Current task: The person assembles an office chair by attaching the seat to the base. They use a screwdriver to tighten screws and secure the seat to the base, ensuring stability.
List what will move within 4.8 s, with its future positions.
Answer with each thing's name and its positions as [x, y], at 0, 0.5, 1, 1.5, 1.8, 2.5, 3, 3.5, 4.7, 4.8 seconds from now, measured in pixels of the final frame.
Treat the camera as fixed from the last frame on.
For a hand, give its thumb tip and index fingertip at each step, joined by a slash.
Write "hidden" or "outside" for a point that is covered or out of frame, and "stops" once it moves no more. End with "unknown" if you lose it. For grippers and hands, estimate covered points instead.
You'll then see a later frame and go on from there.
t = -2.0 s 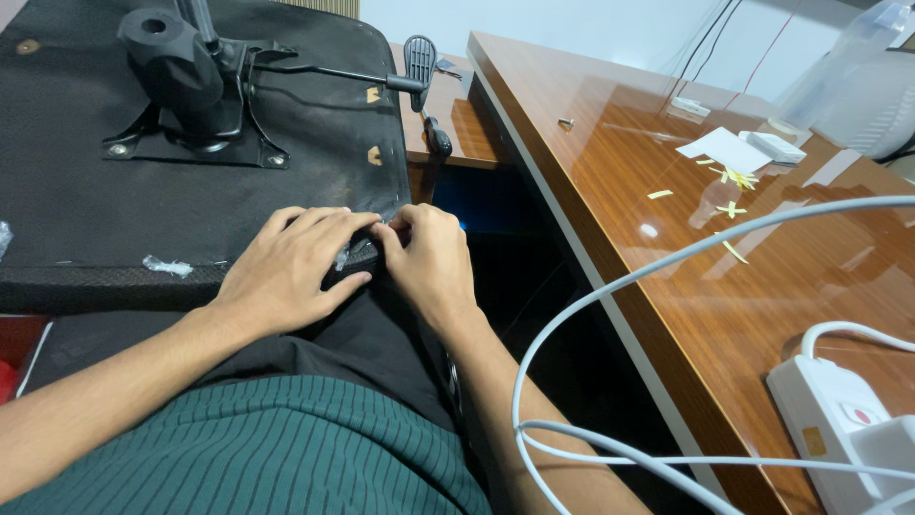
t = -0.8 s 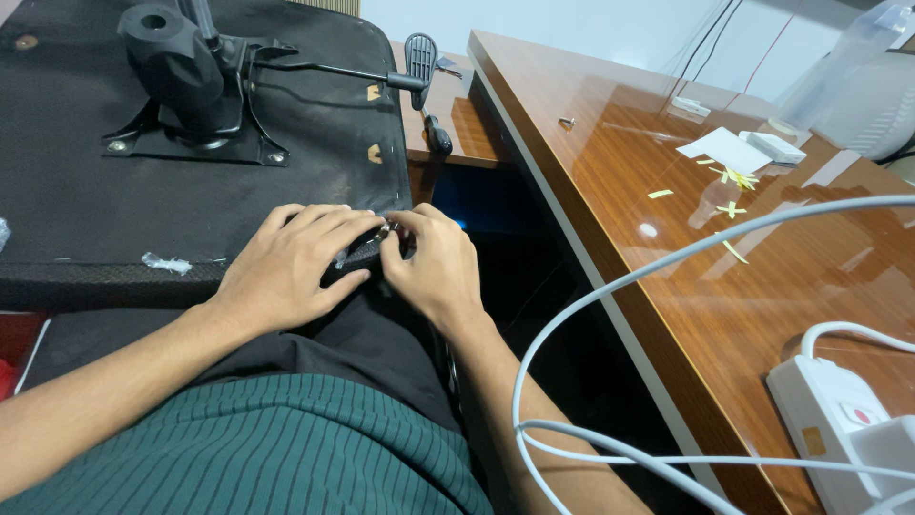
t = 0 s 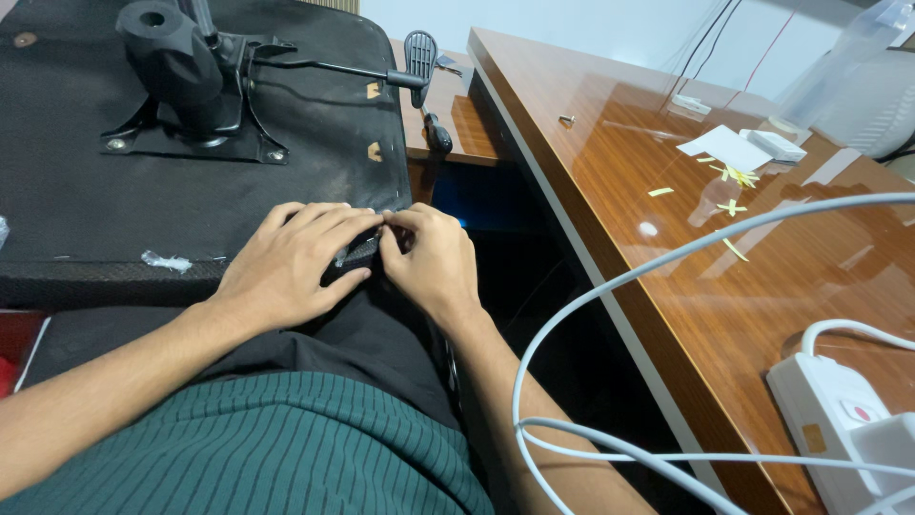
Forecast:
right hand: [383, 229]/[385, 219] [384, 231]/[388, 223] [381, 228]/[399, 235] [382, 228]/[396, 234] [385, 230]/[386, 216] [384, 228]/[388, 218] [384, 226]/[387, 219] [379, 225]/[394, 228] stops

